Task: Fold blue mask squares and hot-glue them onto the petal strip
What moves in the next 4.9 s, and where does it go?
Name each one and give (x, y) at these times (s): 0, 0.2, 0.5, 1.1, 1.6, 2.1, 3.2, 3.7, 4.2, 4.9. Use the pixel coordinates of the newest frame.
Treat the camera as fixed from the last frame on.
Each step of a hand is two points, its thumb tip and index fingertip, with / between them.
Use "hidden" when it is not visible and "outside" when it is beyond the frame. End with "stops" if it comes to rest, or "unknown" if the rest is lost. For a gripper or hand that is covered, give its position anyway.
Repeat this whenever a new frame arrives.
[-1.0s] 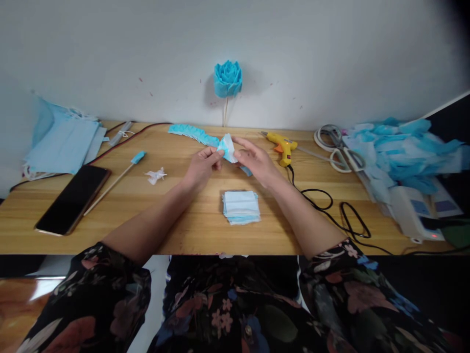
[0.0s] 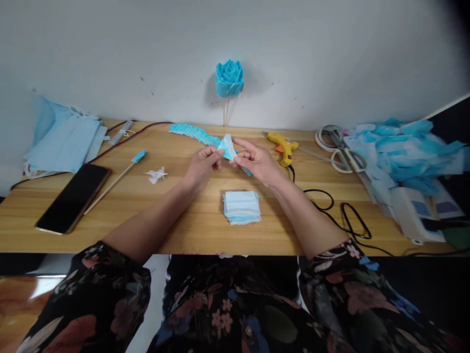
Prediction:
folded blue and white mask square: (228, 148) (228, 148) (229, 150) (235, 158) (236, 161) (234, 161) (233, 158) stops
left hand: (227, 149)/(219, 159) (225, 148)/(218, 158) (228, 149)/(219, 161) (235, 159)/(227, 165) (234, 161)/(226, 166) (233, 160)/(224, 165) (231, 158)/(223, 163) (231, 157)/(222, 163) stops
right hand: (231, 160)/(229, 139) (234, 159)/(230, 138) (246, 140)/(243, 132) (233, 154)/(243, 164) (235, 155)/(243, 167) (240, 147)/(235, 153) (246, 142)/(244, 145) (245, 143)/(251, 151) (253, 134)/(259, 157) (253, 183)/(271, 199)

